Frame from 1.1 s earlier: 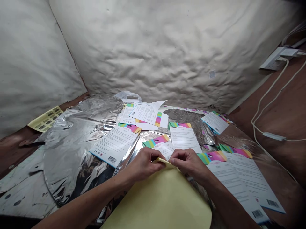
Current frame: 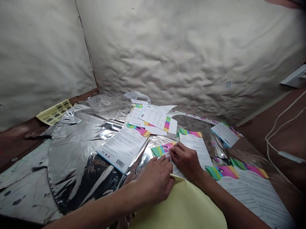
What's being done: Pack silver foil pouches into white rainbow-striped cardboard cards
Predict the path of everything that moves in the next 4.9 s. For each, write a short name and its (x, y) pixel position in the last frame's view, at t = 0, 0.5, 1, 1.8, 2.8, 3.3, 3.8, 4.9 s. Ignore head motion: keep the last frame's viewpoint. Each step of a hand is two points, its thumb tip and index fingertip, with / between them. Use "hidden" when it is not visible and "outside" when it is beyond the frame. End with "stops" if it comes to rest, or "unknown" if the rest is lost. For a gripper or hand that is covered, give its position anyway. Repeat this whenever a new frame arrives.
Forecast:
yellow sticker backing sheet: (181, 207) (181, 208) (182, 209) (178, 212) (173, 210) (183, 214) (185, 212) (190, 203)
left hand: (172, 179)/(172, 172) (172, 178)/(171, 174) (170, 176)/(170, 174) (179, 178)/(178, 156) (175, 171)/(174, 171) (178, 167)/(176, 171) (176, 167)/(176, 171) (178, 167)/(174, 165)
right hand: (173, 150)/(172, 154) (170, 152)/(170, 156) (172, 158)/(165, 155) (191, 179)/(184, 167) (180, 170)/(181, 167) (185, 170)/(179, 166) (179, 168)/(174, 168) (183, 164)/(182, 145)

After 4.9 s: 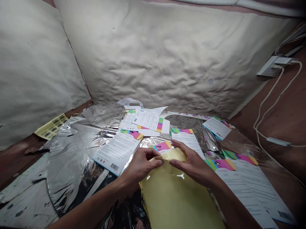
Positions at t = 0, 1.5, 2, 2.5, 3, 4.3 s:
yellow sticker backing sheet: (177, 194) (157, 139) (159, 139) (158, 140) stops
left hand: (165, 162)/(163, 162) (161, 148)/(161, 147) (166, 154)/(165, 151) (165, 153)/(163, 153) (164, 152)/(163, 155) (162, 147)/(160, 150)
right hand: (170, 160)/(169, 143) (166, 152)/(162, 146) (166, 154)/(162, 153) (163, 157)/(160, 152) (165, 156)/(161, 153) (185, 139)/(183, 139)

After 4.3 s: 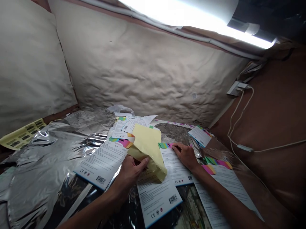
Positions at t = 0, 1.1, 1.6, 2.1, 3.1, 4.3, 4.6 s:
yellow sticker backing sheet: (147, 148) (147, 147) (143, 143) (142, 144) (146, 143) (142, 145) (142, 145)
left hand: (153, 156)/(151, 159) (150, 158)/(149, 159) (139, 146)/(137, 145) (139, 151)/(137, 145) (142, 148)/(141, 146) (149, 158)/(148, 158) (148, 156)/(148, 159)
right hand: (174, 147)/(172, 147) (169, 152)/(169, 150) (170, 158)/(169, 154) (154, 151)/(157, 141) (146, 153)/(141, 153) (147, 155)/(145, 155) (148, 153)/(145, 153)

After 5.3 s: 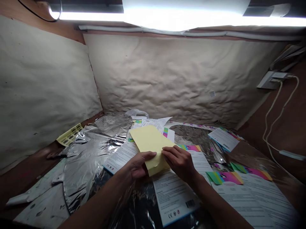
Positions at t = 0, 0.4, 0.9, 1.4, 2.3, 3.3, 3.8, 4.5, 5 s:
yellow sticker backing sheet: (152, 146) (146, 142) (140, 140) (141, 142) (118, 124) (100, 141) (101, 141) (100, 138) (164, 156)
left hand: (156, 151)/(160, 151) (159, 150)/(158, 146) (159, 150)/(157, 146) (159, 150)/(156, 146) (117, 124)/(118, 122) (115, 134)/(124, 136) (115, 134)/(123, 136) (113, 134)/(119, 130) (163, 160)/(163, 154)
right hand: (167, 154)/(162, 153) (164, 154)/(161, 150) (162, 155)/(159, 151) (161, 155)/(157, 151) (172, 140)/(170, 141) (136, 145)/(136, 146) (137, 148)/(135, 150) (157, 135)/(157, 135) (185, 156)/(182, 150)

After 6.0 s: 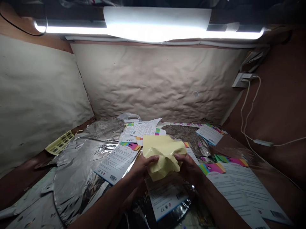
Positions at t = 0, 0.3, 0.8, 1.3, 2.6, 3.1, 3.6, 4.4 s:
yellow sticker backing sheet: (163, 155) (165, 172) (163, 199) (162, 191) (162, 195) (164, 192) stops
left hand: (160, 156)/(160, 150) (150, 146)/(136, 127) (165, 180)/(169, 171) (160, 162)/(161, 158) (160, 162)/(161, 163) (162, 165)/(163, 163) stops
right hand: (174, 155)/(167, 149) (181, 162)/(173, 157) (177, 161)/(168, 142) (165, 147)/(162, 143) (164, 162)/(162, 164) (211, 159)/(211, 162) (219, 171)/(218, 175) (213, 176)/(212, 178)

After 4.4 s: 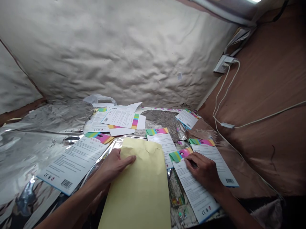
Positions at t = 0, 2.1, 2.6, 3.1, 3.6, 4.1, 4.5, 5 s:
yellow sticker backing sheet: (139, 186) (157, 168) (160, 172) (153, 182) (157, 184) (163, 178) (165, 177) (164, 175)
left hand: (139, 157)/(140, 154) (132, 139)/(133, 137) (138, 150)/(137, 140) (140, 149)/(137, 138) (142, 156)/(141, 141) (150, 159)/(145, 144) (151, 156)/(145, 144) (150, 156)/(145, 145)
right hand: (187, 159)/(186, 161) (180, 136)/(164, 132) (165, 141)/(165, 130) (145, 153)/(140, 152) (146, 154)/(144, 157) (212, 143)/(210, 144) (211, 145)/(209, 145) (207, 144)/(205, 144)

